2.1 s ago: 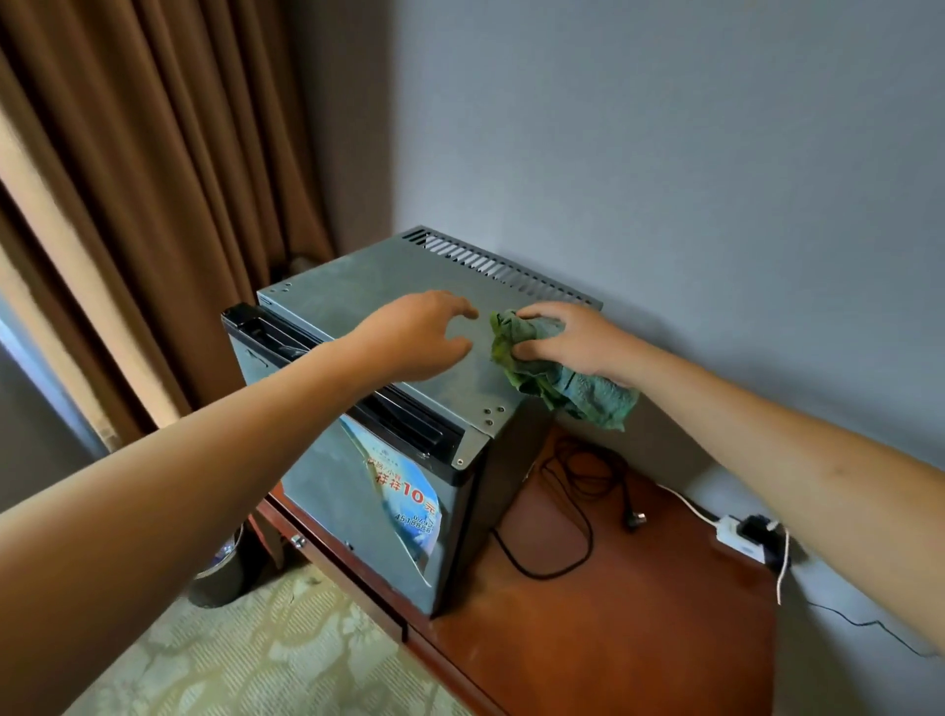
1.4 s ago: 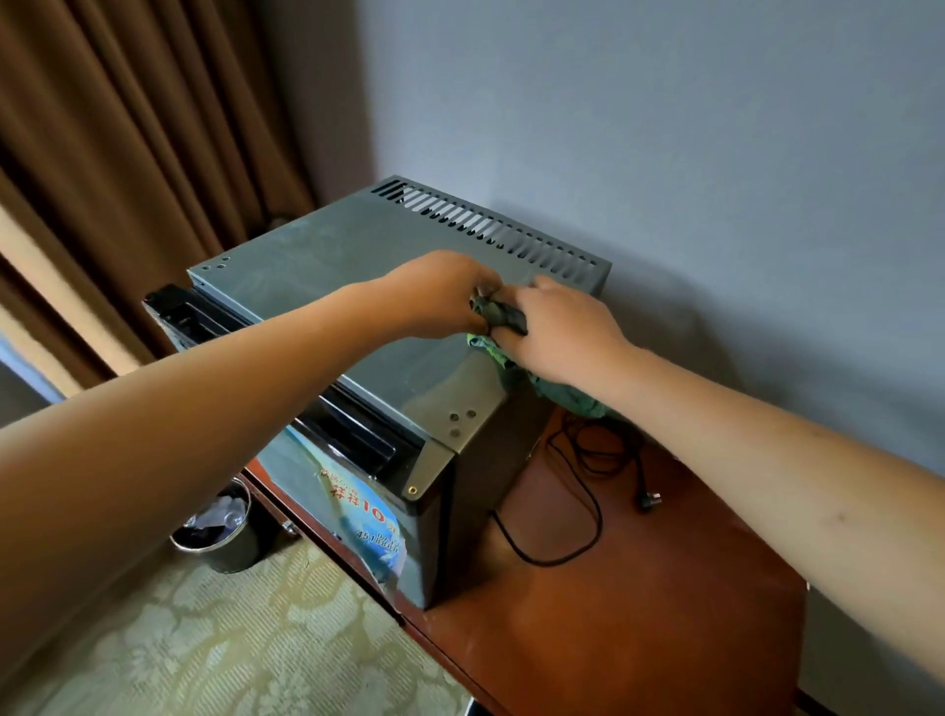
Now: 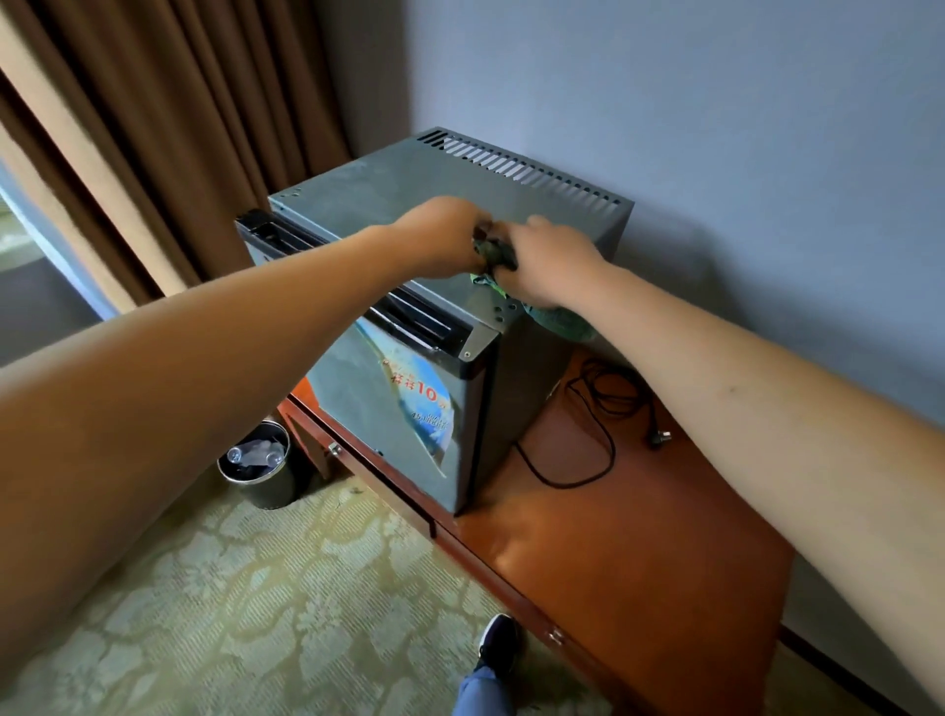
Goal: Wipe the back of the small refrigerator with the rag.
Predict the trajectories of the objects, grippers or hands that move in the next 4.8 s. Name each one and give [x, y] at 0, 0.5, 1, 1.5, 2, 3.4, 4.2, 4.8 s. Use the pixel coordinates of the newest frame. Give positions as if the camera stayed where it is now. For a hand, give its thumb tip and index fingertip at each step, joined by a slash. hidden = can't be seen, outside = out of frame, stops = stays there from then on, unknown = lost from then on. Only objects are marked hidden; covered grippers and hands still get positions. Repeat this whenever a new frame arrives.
green and yellow rag: [499, 261] [487, 262] [502, 181] [495, 181] [448, 241] [457, 147] [398, 221] [398, 201]
left hand: [486, 262]/[481, 242] [471, 260]/[477, 239] [490, 182]/[497, 174] [488, 180]/[488, 171] [439, 239]/[449, 219] [450, 142]/[464, 139] [388, 218]/[395, 204] [388, 203]/[401, 183]
right hand: [494, 267]/[495, 229] [482, 263]/[485, 235] [504, 181]/[509, 167] [496, 183]/[497, 169] [447, 246]/[452, 228] [463, 147]/[460, 135] [395, 222]/[400, 205] [398, 202]/[403, 186]

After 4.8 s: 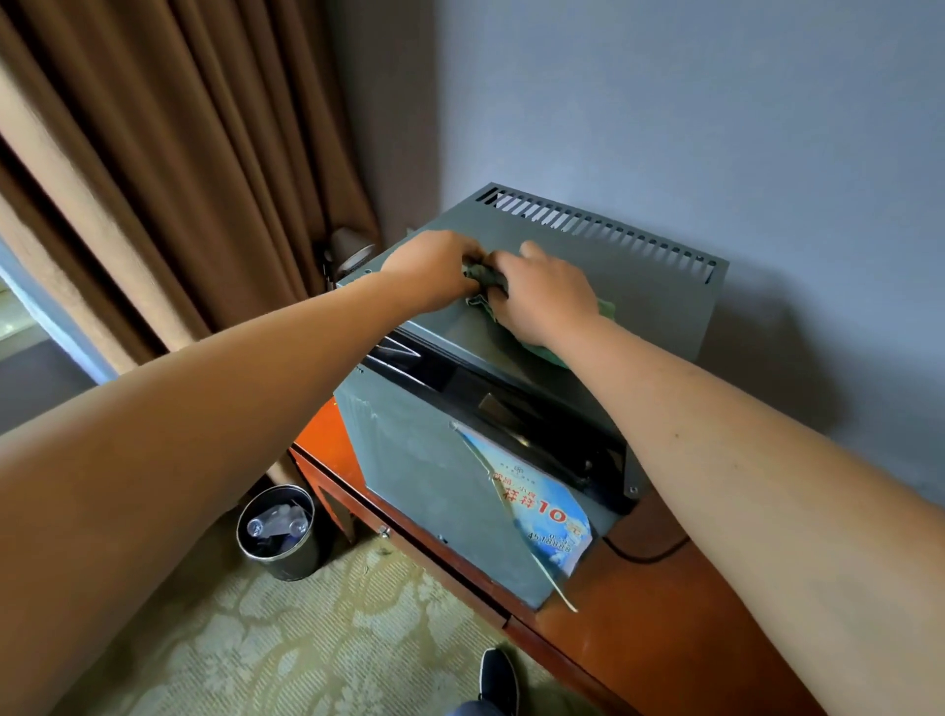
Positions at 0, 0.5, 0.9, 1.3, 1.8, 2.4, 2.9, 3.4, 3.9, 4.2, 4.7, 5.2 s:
green and yellow rag: [487, 281] [490, 208] [488, 194] [482, 224] [430, 287] [450, 235] [468, 186] [449, 195] [389, 240] [388, 237] [382, 216] [324, 255]
left hand: [476, 284]/[485, 258] [482, 210]/[488, 195] [479, 193]/[485, 187] [473, 225]/[480, 216] [420, 292]/[437, 271] [440, 235]/[450, 220] [459, 186]/[469, 177] [441, 197]/[447, 188] [380, 242]/[392, 225] [377, 239]/[390, 221] [370, 224]/[375, 210] [309, 261]/[316, 246]
right hand: [491, 284]/[491, 264] [496, 208]/[497, 197] [497, 195]/[496, 185] [487, 229]/[492, 215] [437, 296]/[447, 283] [451, 238]/[460, 227] [473, 186]/[478, 178] [453, 197]/[459, 186] [390, 244]/[400, 235] [392, 243]/[396, 232] [388, 220]/[395, 214] [318, 262]/[326, 246]

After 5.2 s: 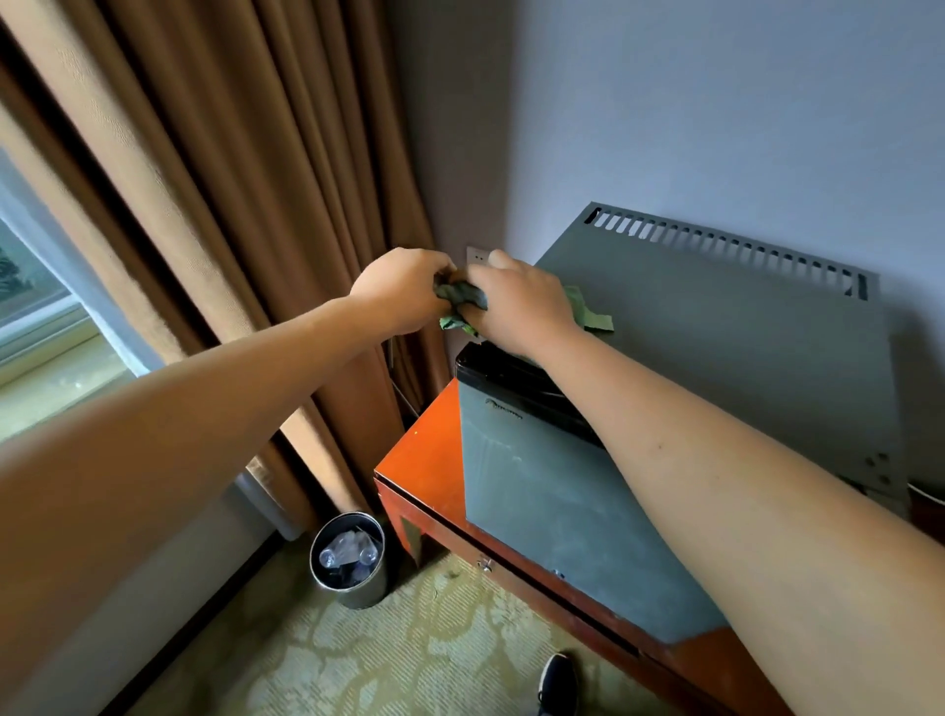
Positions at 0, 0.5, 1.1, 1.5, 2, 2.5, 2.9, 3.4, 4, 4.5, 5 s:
green and yellow rag: [464, 297] [494, 307] [429, 313] [459, 354] [555, 396] [692, 456] [678, 567] [660, 614] [534, 553] [559, 586] [573, 549]
left hand: [450, 304]/[452, 287] [477, 303]/[477, 293] [411, 312]/[416, 302] [442, 347]/[450, 336] [550, 388]/[536, 372] [675, 466]/[672, 428] [641, 552]/[638, 515] [596, 565]/[601, 527] [557, 549]/[492, 523] [550, 548]/[513, 529] [554, 506]/[506, 495]
right hand: [462, 305]/[464, 286] [489, 311]/[497, 289] [420, 321]/[423, 296] [452, 367]/[459, 332] [538, 410]/[541, 356] [688, 469]/[678, 421] [682, 598]/[655, 514] [629, 592]/[658, 518] [581, 643]/[558, 554] [602, 579]/[553, 534] [544, 424]/[551, 422]

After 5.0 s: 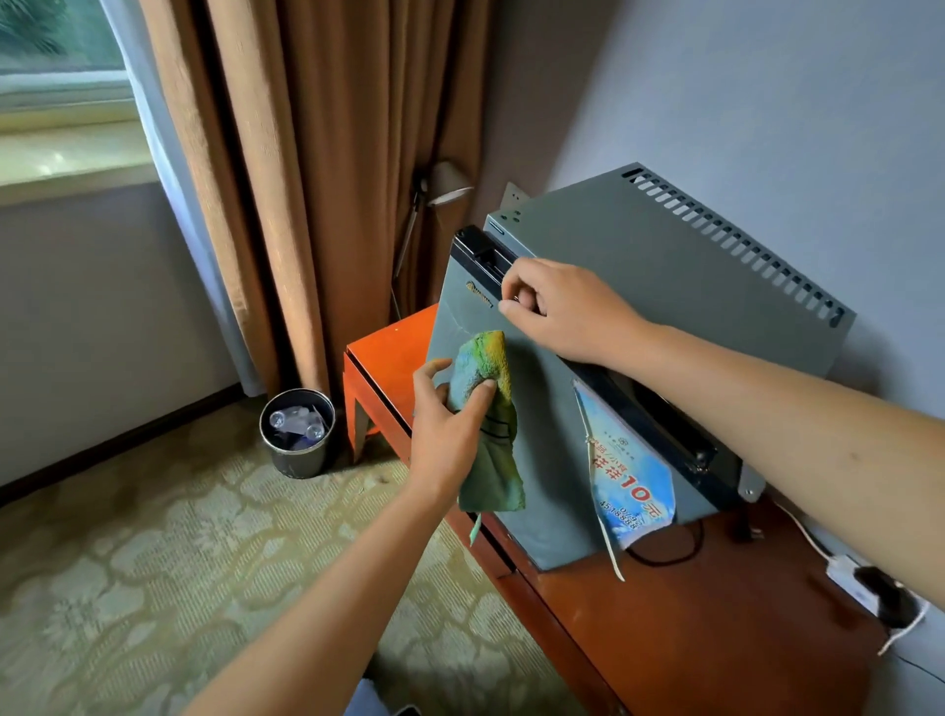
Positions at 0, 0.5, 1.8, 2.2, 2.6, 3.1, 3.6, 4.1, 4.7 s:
green and yellow rag: [492, 421] [539, 421] [509, 398] [486, 391] [483, 379] [489, 351] [458, 332] [496, 370] [537, 438]
left hand: [490, 378]/[454, 361] [535, 385]/[500, 363] [505, 351]/[503, 363] [476, 350]/[468, 363] [475, 336]/[464, 345] [470, 307]/[461, 320] [446, 284]/[436, 302] [481, 324]/[469, 335] [524, 387]/[508, 403]
right hand: [508, 303]/[514, 303] [516, 266]/[523, 285] [523, 270]/[517, 294] [517, 269]/[513, 290] [519, 278]/[504, 272] [535, 270]/[527, 270] [528, 274]/[521, 271] stops

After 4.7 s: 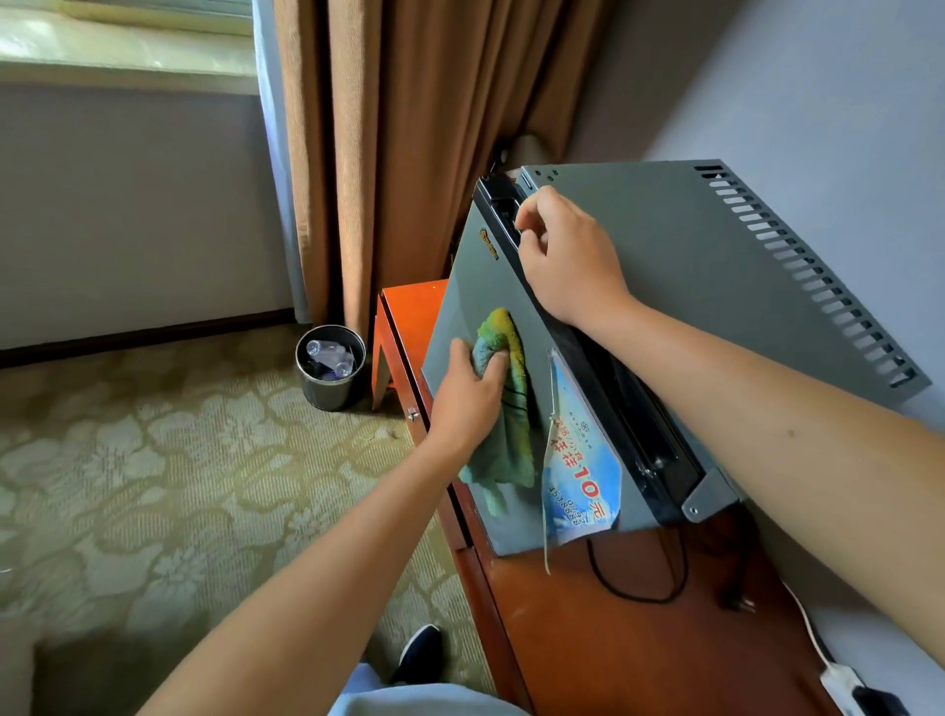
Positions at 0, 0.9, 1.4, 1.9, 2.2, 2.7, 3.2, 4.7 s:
green and yellow rag: [505, 403] [530, 485] [542, 549] [524, 531] [518, 554] [510, 529] [500, 489] [464, 344]
left hand: [505, 348]/[488, 361] [535, 415]/[512, 427] [547, 458]/[526, 467] [535, 443]/[517, 451] [529, 493]/[509, 501] [517, 473]/[500, 484] [508, 432]/[490, 443] [452, 294]/[445, 311]
right hand: [535, 229]/[525, 227] [548, 344]/[507, 320] [537, 359]/[509, 342] [531, 363]/[509, 346] [530, 363]/[510, 346] [531, 361]/[510, 340] [530, 361]/[510, 339] [486, 244]/[482, 242]

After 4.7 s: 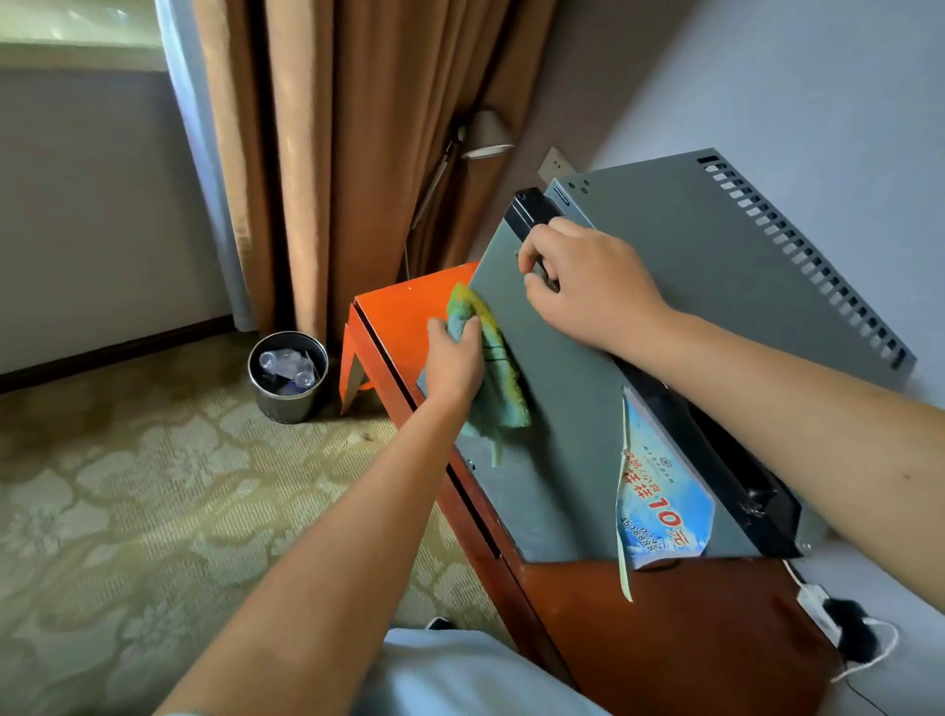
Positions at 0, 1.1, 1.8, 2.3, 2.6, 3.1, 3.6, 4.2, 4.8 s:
green and yellow rag: [492, 369] [471, 307] [451, 325] [443, 321] [460, 400] [453, 405] [434, 393] [443, 418] [455, 441]
left hand: [475, 317]/[464, 334] [475, 309]/[475, 328] [462, 348]/[467, 350] [445, 338]/[443, 340] [467, 416]/[469, 420] [463, 424]/[460, 426] [448, 408]/[445, 411] [454, 437]/[453, 438] [461, 464]/[459, 465]
right hand: [536, 275]/[530, 272] [450, 394]/[463, 322] [467, 384]/[449, 322] [460, 382]/[446, 325] [471, 454]/[457, 401] [466, 449]/[451, 412] [449, 429]/[433, 391] [450, 451]/[435, 408] [460, 480]/[446, 433]

